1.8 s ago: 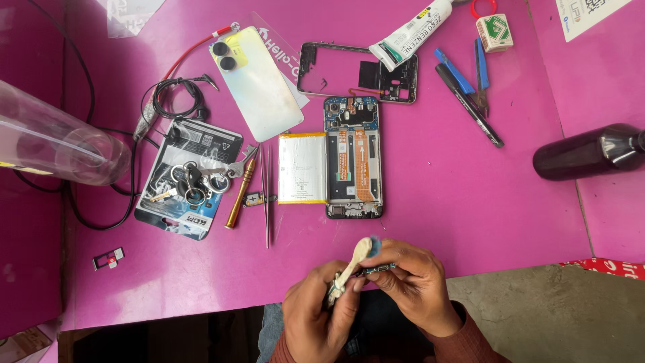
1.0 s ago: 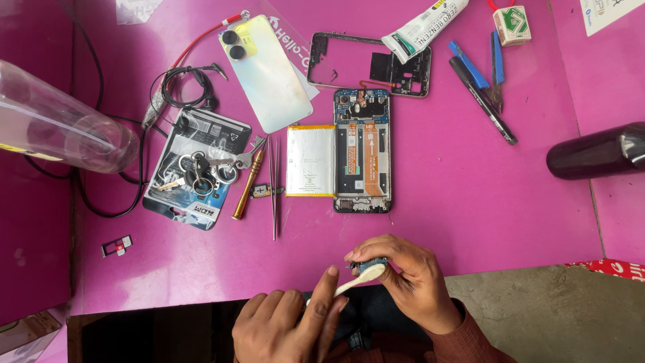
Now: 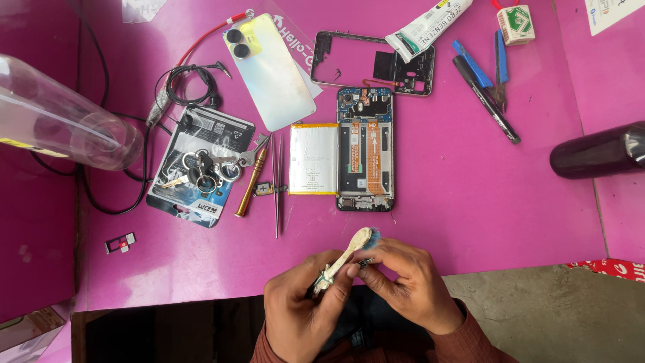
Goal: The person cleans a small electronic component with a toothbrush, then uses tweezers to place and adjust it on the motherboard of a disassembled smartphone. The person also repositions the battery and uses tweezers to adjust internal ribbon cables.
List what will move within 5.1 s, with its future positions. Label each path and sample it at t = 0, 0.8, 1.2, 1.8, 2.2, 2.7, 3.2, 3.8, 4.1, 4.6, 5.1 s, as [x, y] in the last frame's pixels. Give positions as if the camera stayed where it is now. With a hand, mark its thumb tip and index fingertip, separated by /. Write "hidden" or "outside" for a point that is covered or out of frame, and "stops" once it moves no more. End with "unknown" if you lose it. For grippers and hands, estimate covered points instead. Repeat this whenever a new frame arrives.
cream toothbrush with blue bristles: [336, 266] [333, 257] [335, 257] [337, 262] [330, 268] [321, 292] [310, 291] [309, 290] [301, 298] [335, 299] [324, 285]
small blue circuit board: [365, 262] [356, 257] [360, 260] [362, 257] [364, 262] [352, 268] [358, 262] [352, 259] [359, 256] [365, 245] [356, 243]
left hand: [351, 270]/[345, 254] [349, 270]/[345, 257] [358, 272]/[348, 258] [356, 269]/[355, 256] [351, 273]/[349, 257] [345, 306]/[323, 273] [327, 291]/[292, 288] [333, 285]/[297, 294] [317, 300]/[290, 294] [349, 313]/[343, 281] [337, 311]/[342, 268]
right hand: [356, 272]/[356, 256] [358, 272]/[356, 247] [376, 261]/[366, 253] [377, 259]/[368, 252] [372, 271]/[373, 254] [366, 267]/[370, 258] [375, 258]/[376, 255] [370, 254]/[372, 254] [378, 251]/[380, 250] [378, 253]/[384, 245] [366, 250]/[375, 244]

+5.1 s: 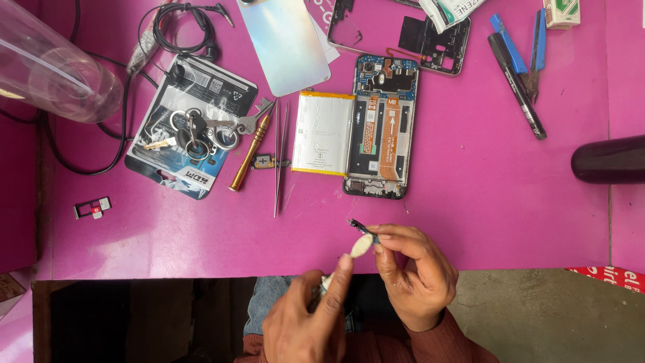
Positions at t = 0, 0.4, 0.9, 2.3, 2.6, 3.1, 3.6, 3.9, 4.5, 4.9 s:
cream toothbrush with blue bristles: [333, 277] [324, 277] [325, 276] [250, 142] stops
small blue circuit board: [365, 231] [362, 232] [375, 229] [377, 237] [376, 239] [385, 244] [386, 259] [391, 257] [381, 269] [390, 276]
left hand: [333, 299]/[348, 256] [330, 290]/[341, 258] [320, 297]/[341, 261] [364, 249]/[366, 217] [365, 255]/[365, 224] [369, 254]/[376, 226] [378, 261]/[383, 237] [374, 261]/[374, 236] [367, 280]/[372, 253] [378, 287]/[383, 263]
right hand: [375, 240]/[386, 235] [373, 243]/[383, 239] [390, 239]/[393, 230] [388, 250]/[389, 235] [382, 250]/[385, 235] [383, 263]/[378, 239] [388, 261]/[378, 257] [392, 268]/[389, 243] [394, 274]/[383, 263] [388, 284]/[383, 266]

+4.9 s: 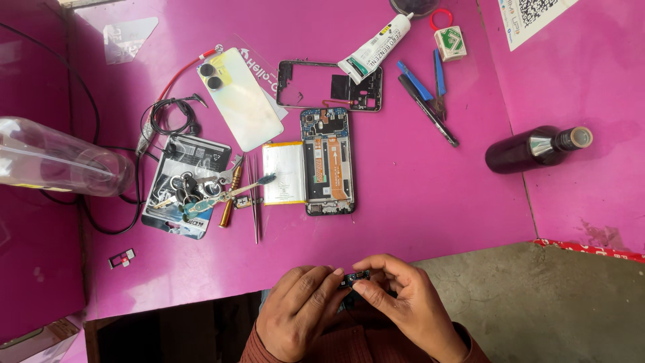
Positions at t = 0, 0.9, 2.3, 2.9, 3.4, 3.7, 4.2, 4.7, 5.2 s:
small blue circuit board: [354, 278] [341, 213] [347, 222] [354, 221] [345, 212] [345, 210] [351, 238] [346, 257] [366, 259]
left hand: [343, 288]/[336, 269] [331, 233]/[327, 207] [342, 232]/[336, 207] [334, 232]/[336, 202] [331, 223]/[330, 196] [330, 220]/[331, 194] [337, 248]/[334, 222] [360, 278]/[334, 238] [354, 275]/[340, 251]
right hand: [358, 285]/[354, 272] [362, 237]/[369, 206] [359, 226]/[362, 213] [359, 231]/[364, 221] [368, 223]/[367, 211] [365, 224]/[366, 209] [358, 250]/[355, 243] [354, 269]/[358, 249] [372, 272]/[372, 268]

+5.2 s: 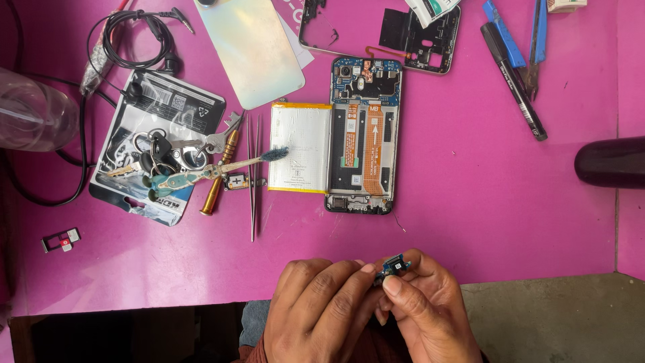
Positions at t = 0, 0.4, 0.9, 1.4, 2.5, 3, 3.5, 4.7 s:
small blue circuit board: [391, 268] [360, 211] [372, 197] [374, 200] [368, 203] [365, 202] [364, 203] [356, 198]
left hand: [378, 291]/[367, 263] [343, 229]/[343, 202] [351, 217]/[355, 187] [349, 217]/[360, 185] [337, 236]/[341, 201] [348, 236]/[345, 196] [333, 225]/[323, 194] [322, 228]/[321, 188]
right hand: [392, 280]/[391, 272] [395, 246]/[417, 209] [385, 223]/[402, 198] [385, 216]/[401, 191] [384, 222]/[381, 200] [387, 224]/[370, 203] [387, 227]/[370, 204] [376, 212]/[351, 203]

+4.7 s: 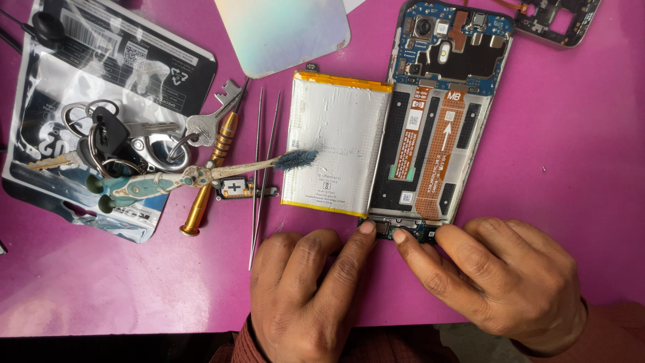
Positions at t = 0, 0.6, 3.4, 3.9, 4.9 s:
left hand: [359, 273]/[365, 221] [379, 286]/[360, 223] [353, 260]/[372, 233] [367, 248]/[392, 227] [391, 244]/[409, 213]
right hand: [428, 246]/[398, 234] [421, 246]/[395, 241] [413, 267]/[427, 243] [430, 253]/[458, 230] [430, 249]/[455, 225]

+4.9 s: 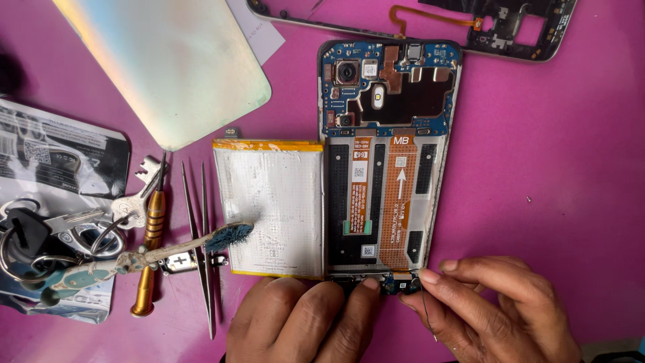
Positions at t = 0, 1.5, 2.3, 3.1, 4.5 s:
small blue circuit board: [393, 284] [394, 326] [404, 293] [402, 291] [392, 290]
left hand: [357, 310]/[368, 280] [367, 331]/[354, 326] [349, 310]/[358, 304] [343, 296]/[346, 296] [366, 295]/[358, 284]
right hand: [413, 293]/[432, 275] [396, 335]/[418, 311] [427, 304]/[437, 276] [424, 301]/[432, 276] [419, 309]/[422, 276]

